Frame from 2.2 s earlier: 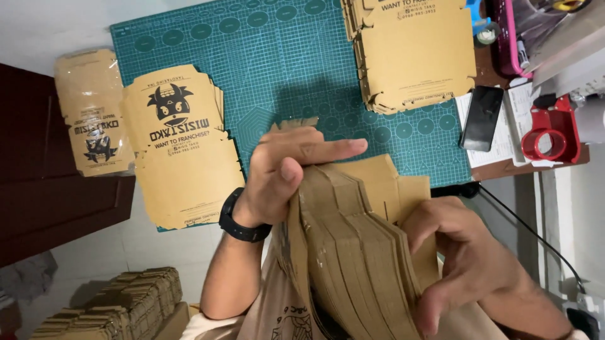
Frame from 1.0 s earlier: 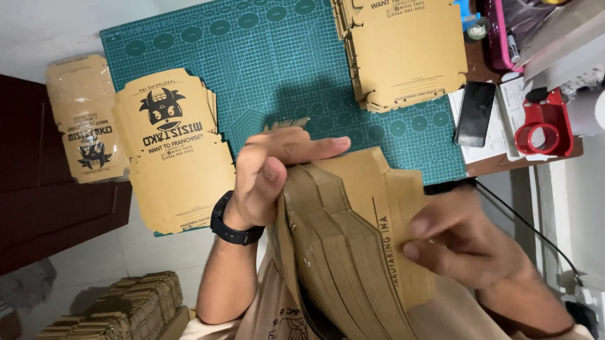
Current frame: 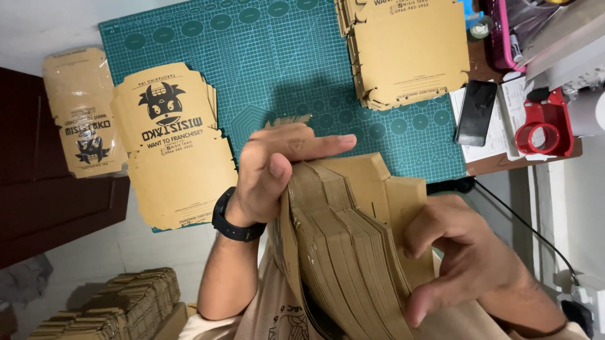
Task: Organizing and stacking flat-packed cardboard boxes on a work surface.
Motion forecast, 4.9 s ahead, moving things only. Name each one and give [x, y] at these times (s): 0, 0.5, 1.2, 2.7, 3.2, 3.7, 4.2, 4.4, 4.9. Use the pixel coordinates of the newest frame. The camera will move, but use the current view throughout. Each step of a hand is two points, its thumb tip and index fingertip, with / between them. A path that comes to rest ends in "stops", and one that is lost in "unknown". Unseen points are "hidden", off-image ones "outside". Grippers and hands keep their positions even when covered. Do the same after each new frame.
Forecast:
left hand: [279, 158]/[344, 142] [280, 157]/[345, 141] [276, 156]/[341, 138] [276, 155]/[341, 136] [278, 152]/[342, 134] [280, 146]/[341, 130] stops
right hand: [417, 321]/[421, 258] [416, 295]/[409, 268] [412, 310]/[417, 257] [411, 337]/[412, 266] [411, 311]/[416, 262] [407, 274]/[401, 262] [404, 308]/[411, 260] [406, 308]/[413, 262] [405, 301]/[416, 264]

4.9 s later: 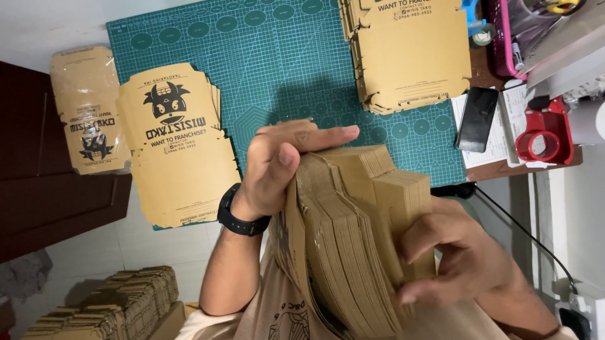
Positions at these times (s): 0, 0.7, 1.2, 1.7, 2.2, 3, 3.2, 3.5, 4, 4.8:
left hand: [288, 146]/[347, 133] [285, 146]/[345, 131] [282, 145]/[342, 130] [284, 144]/[343, 130] [285, 145]/[344, 130] [288, 146]/[345, 130] [289, 147]/[347, 130] [285, 145]/[345, 130] [284, 146]/[343, 129] [255, 166]/[335, 124]
right hand: [404, 301]/[415, 265] [398, 310]/[408, 262] [401, 263]/[421, 244] [391, 307]/[404, 259] [389, 304]/[403, 261] [401, 271]/[418, 238] [403, 283]/[396, 267] [385, 316]/[404, 267] [389, 309]/[403, 262] [380, 271]/[390, 256]

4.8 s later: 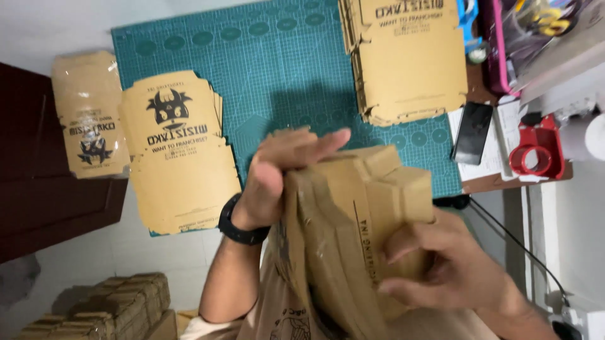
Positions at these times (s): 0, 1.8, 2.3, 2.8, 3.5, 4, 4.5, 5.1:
bundle of flat printed cardboard boxes: [357, 236] hidden [381, 212] [445, 174] [454, 17] [427, 21] [418, 33] [419, 22]
left hand: [266, 177]/[343, 138] [104, 100]/[105, 117] [305, 233]/[310, 132] [406, 191]/[391, 162] outside [390, 9]/[352, 13] [405, 135]/[370, 79] [407, 116]/[372, 63]

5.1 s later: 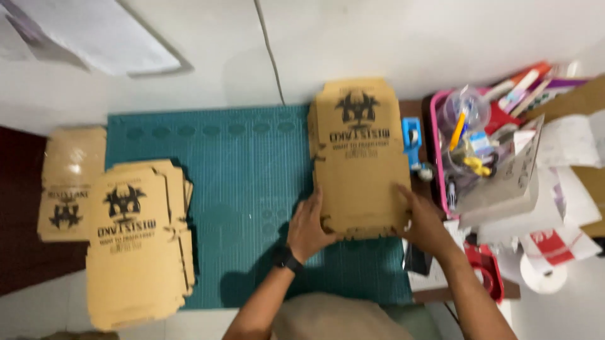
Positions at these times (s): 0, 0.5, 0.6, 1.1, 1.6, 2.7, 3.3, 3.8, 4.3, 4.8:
left hand: [348, 237]/[319, 185] [342, 243]/[330, 191] [341, 246]/[330, 194] [338, 249]/[316, 212] [344, 224]/[320, 197] [330, 137]/[322, 123] [311, 128]/[306, 118] [310, 200]/[306, 183] [276, 229]/[265, 208] [120, 317]/[116, 309]
right hand: [389, 232]/[395, 184] [390, 237]/[394, 190] [390, 240]/[395, 192] [391, 250]/[398, 211] [395, 235]/[402, 192] [383, 120]/[398, 114] [379, 120]/[377, 123] [407, 185]/[413, 180] [398, 202]/[406, 190] [150, 198]/[139, 187]

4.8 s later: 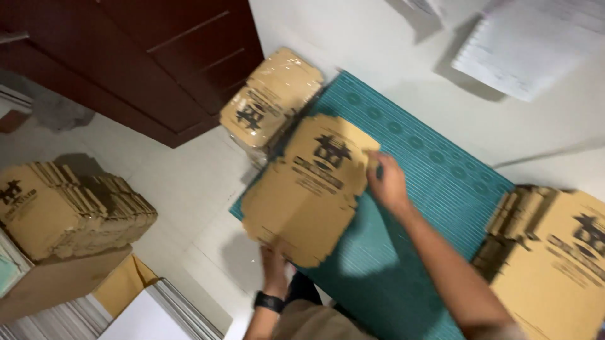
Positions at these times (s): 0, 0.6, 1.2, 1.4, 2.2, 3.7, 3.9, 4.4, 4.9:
bundle of flat printed cardboard boxes: [310, 189] [309, 188] [313, 196] [315, 201] [415, 281] outside outside outside [497, 330]
left hand: [280, 239]/[271, 228] [278, 227]/[266, 230] [281, 230]/[268, 234] [281, 233]/[269, 238] [336, 286]/[322, 255] outside/[449, 304] outside/[436, 296] outside/[437, 307] [389, 272]/[375, 246]
right hand: [372, 169]/[371, 155] [333, 126]/[345, 127] [345, 138]/[357, 137] [350, 144]/[362, 144] [489, 307]/[506, 298] outside outside outside/[515, 336] outside

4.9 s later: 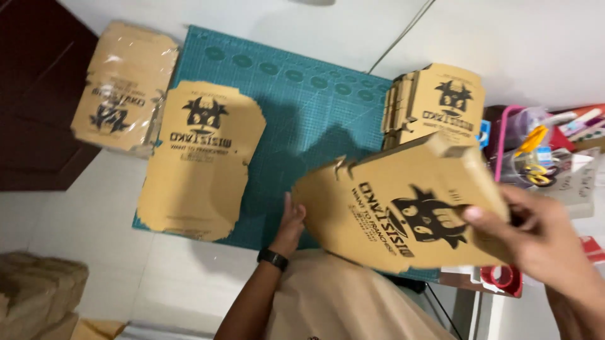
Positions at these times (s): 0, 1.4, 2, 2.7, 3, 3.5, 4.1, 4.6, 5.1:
bundle of flat printed cardboard boxes: [397, 210] [363, 245] [443, 310] outside outside outside outside outside outside
left hand: [301, 207]/[288, 190] [279, 205]/[308, 204] [468, 258]/[428, 224] [467, 298]/[398, 271] [476, 325]/[409, 291] outside/[419, 302] outside/[446, 290] [395, 323]/[421, 280] [383, 315]/[414, 276]
right hand: [464, 215]/[463, 209] [475, 300]/[419, 238] outside/[415, 277] outside/[469, 317] outside/[471, 330] outside/[476, 338] outside outside outside

